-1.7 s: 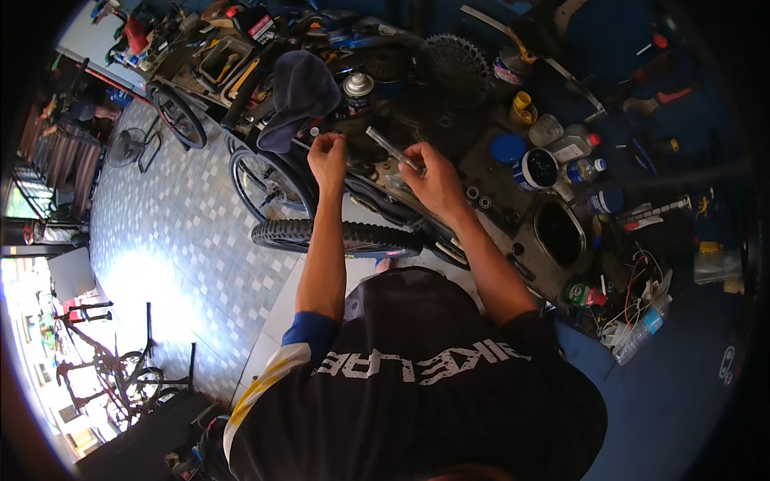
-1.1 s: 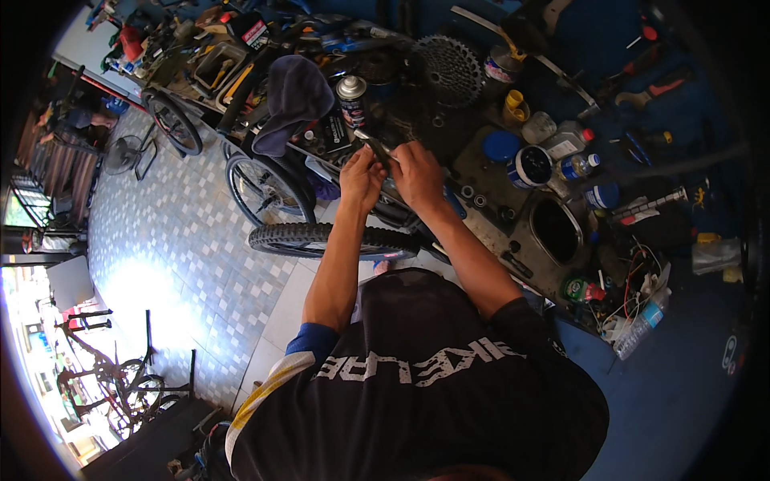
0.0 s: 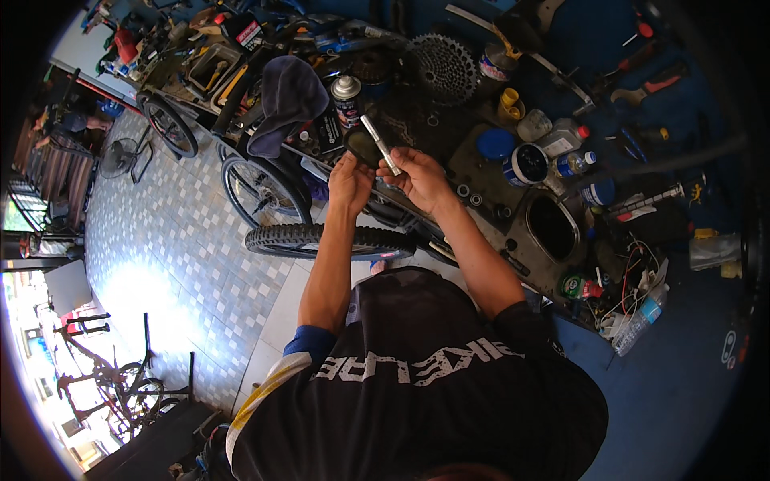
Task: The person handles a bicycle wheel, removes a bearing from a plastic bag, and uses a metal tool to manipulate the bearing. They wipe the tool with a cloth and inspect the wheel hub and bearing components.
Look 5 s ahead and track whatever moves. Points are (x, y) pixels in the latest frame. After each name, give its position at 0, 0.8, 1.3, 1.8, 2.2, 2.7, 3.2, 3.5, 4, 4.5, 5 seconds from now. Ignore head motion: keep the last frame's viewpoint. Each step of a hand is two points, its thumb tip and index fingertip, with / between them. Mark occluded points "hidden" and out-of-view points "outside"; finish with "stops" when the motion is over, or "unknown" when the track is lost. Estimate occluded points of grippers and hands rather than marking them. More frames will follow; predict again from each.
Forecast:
silver metal axle: (380, 144) (371, 155) (372, 144) (371, 144) (378, 145) (377, 163) (378, 156) (381, 169) (385, 149) (386, 148) (399, 143)
dark olive rag: (363, 144) (365, 153) (369, 152) (377, 148) (371, 157) (370, 147) (345, 146) (371, 152) (380, 159) (377, 163) (386, 165)
left hand: (353, 148)/(361, 145) (359, 138)/(369, 141) (357, 144)/(373, 143) (363, 142)/(377, 142) (366, 139)/(377, 143) (352, 128)/(364, 143) (325, 125)/(351, 131) (363, 122)/(370, 140) (374, 138)/(384, 142) (369, 144)/(381, 141) (396, 160)/(397, 153)
right hand: (396, 152)/(388, 154) (381, 170)/(389, 158) (396, 157)/(383, 176) (383, 171)/(387, 174) (390, 178)/(395, 181) (386, 183)/(396, 185) (395, 182)/(404, 189) (390, 187)/(395, 193) (393, 178)/(401, 176) (411, 165)/(398, 187) (402, 170)/(416, 176)

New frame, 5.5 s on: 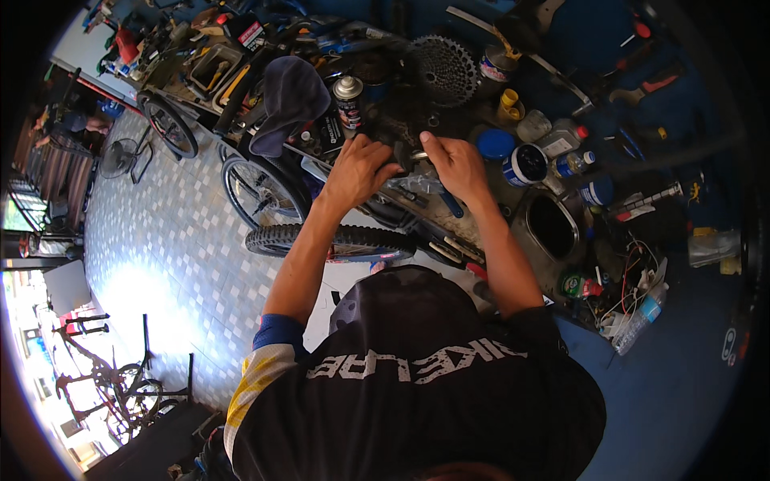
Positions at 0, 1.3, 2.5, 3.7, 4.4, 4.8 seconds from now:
silver metal axle: (416, 156) (394, 156) (389, 165) (405, 158) (455, 176) (482, 201)
dark olive rag: (392, 154) (376, 152) (393, 143) (377, 157) (359, 149) (348, 154)
left hand: (394, 168)/(387, 158) (364, 126)/(372, 126) (369, 141)/(384, 132) (371, 144)/(381, 138) (364, 140)/(354, 111) (468, 213)/(467, 196)
right hand: (425, 132)/(439, 161) (405, 172)/(413, 166) (417, 176)/(394, 191) (414, 175)/(415, 166) (469, 190)/(461, 192) (491, 204)/(495, 200)

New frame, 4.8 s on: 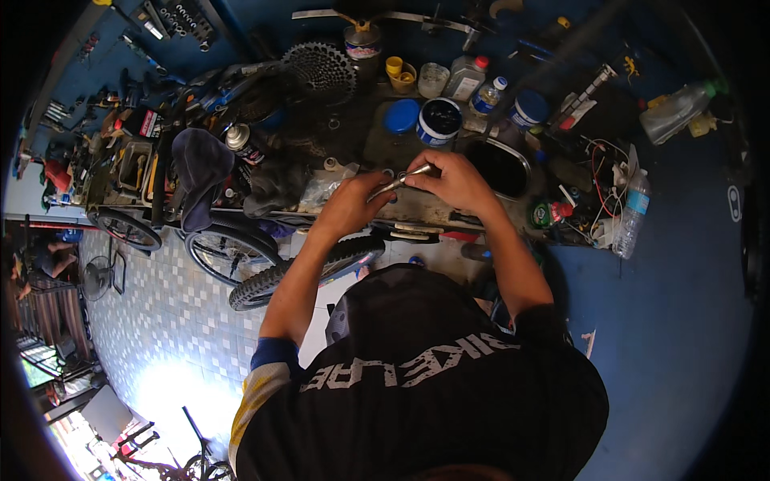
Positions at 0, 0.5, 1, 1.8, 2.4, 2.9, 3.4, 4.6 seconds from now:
silver metal axle: (401, 180) (381, 178) (360, 177) (195, 272) (189, 210) (203, 223) (221, 237) (200, 249)
purple-grey cloth: (200, 172) (200, 172) (200, 172) (194, 167) (211, 226) (224, 230) (277, 186) (316, 258)
left hand: (392, 198)/(387, 182) (382, 195)/(389, 194) (365, 193)/(373, 182) (209, 280)/(211, 267) (210, 240)/(197, 227) (248, 258)/(249, 248) (232, 240)/(240, 218) (162, 244)/(173, 251)
right hand: (409, 180)/(414, 174) (417, 169)/(400, 150) (414, 178)/(395, 154) (207, 189)/(207, 179) (186, 221)/(179, 201) (195, 211)/(194, 216) (236, 189)/(233, 177) (282, 252)/(292, 258)

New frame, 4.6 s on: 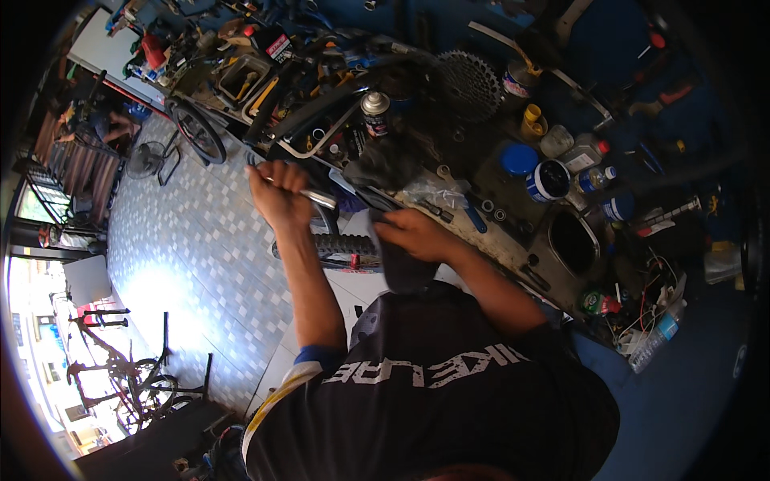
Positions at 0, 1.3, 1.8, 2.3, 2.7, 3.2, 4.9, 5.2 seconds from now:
silver metal axle: (295, 186) hidden (331, 130) hidden hidden hidden hidden hidden
purple-grey cloth: (397, 249) (303, 39) (331, 70) stops
small clear plastic bag: (433, 194) (433, 194) (433, 194) (433, 194) (433, 194) (433, 194) (438, 191) (449, 185)
left hand: (257, 162)/(266, 175) (296, 95)/(294, 85) (324, 135)/(337, 145) (463, 221)/(465, 210) (479, 246)/(480, 235) (489, 252)/(489, 242) (425, 201)/(432, 194) (433, 196)/(440, 194)
right hand: (376, 228)/(378, 238) (293, 14)/outside (348, 120)/(351, 103) (547, 206)/(564, 186) (545, 227)/(557, 211) (534, 248)/(537, 239) (450, 206)/(453, 196) (460, 205)/(460, 198)

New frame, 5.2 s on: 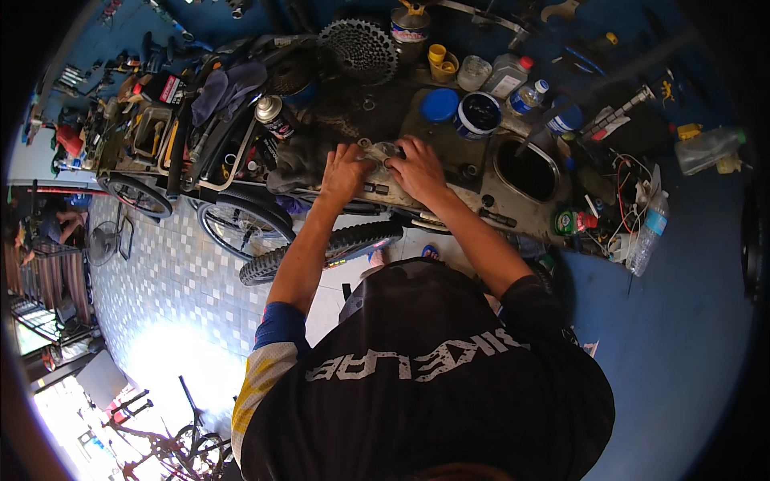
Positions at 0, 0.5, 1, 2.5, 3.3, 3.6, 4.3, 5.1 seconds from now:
knobby-tired bicycle wheel with red hub: (322, 253) (322, 253) (322, 253) (314, 295) (219, 277) (219, 282) (223, 304) (224, 294)
left hand: (365, 172)/(371, 168) (342, 176)/(339, 167) (390, 213)/(373, 215) (299, 315)/(291, 292) (113, 454)/(100, 429) (110, 451)/(94, 421) (122, 462)/(99, 433) (119, 461)/(99, 432)
right hand: (395, 172)/(392, 164) (418, 168)/(420, 150) (472, 140)/(490, 117) (442, 287)/(473, 249) (423, 248)/(445, 207) (406, 303)/(410, 257) (289, 324)/(252, 298) (283, 334)/(250, 298)

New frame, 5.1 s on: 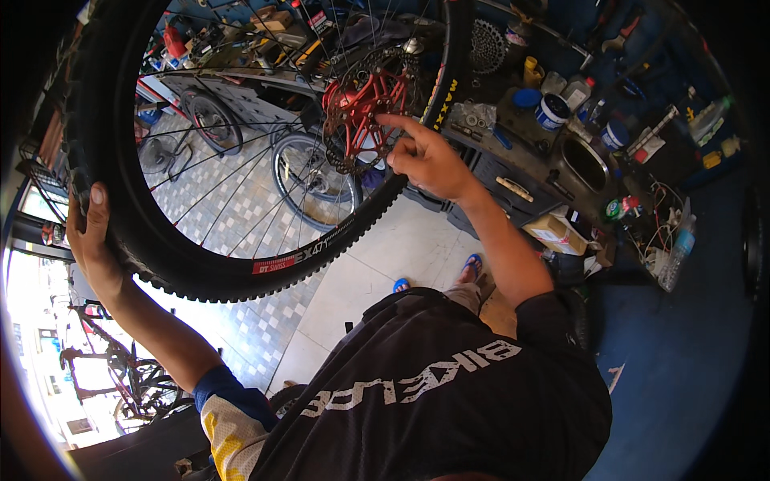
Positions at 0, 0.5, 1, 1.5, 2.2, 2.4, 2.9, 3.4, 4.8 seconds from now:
knobby-tired bicycle wheel with red hub: (361, 105) (363, 106) (365, 101) (367, 94) (365, 101) (365, 113) (317, 255) (322, 274) (336, 250)
left hand: (95, 183)/(96, 168) (90, 181)/(89, 173) (89, 168)/(89, 160) (90, 143)/(94, 136) (106, 151)/(94, 143) (108, 172)/(70, 155) (309, 235)/(317, 194) (293, 293)/(301, 276) (265, 282)/(249, 247)
right hand: (395, 157)/(380, 120) (404, 152)/(380, 111) (429, 142)/(394, 106) (434, 113)/(385, 96) (408, 149)/(385, 116) (463, 158)/(430, 131) (509, 235)/(501, 221) (561, 172)/(563, 154) (550, 150)/(566, 128)

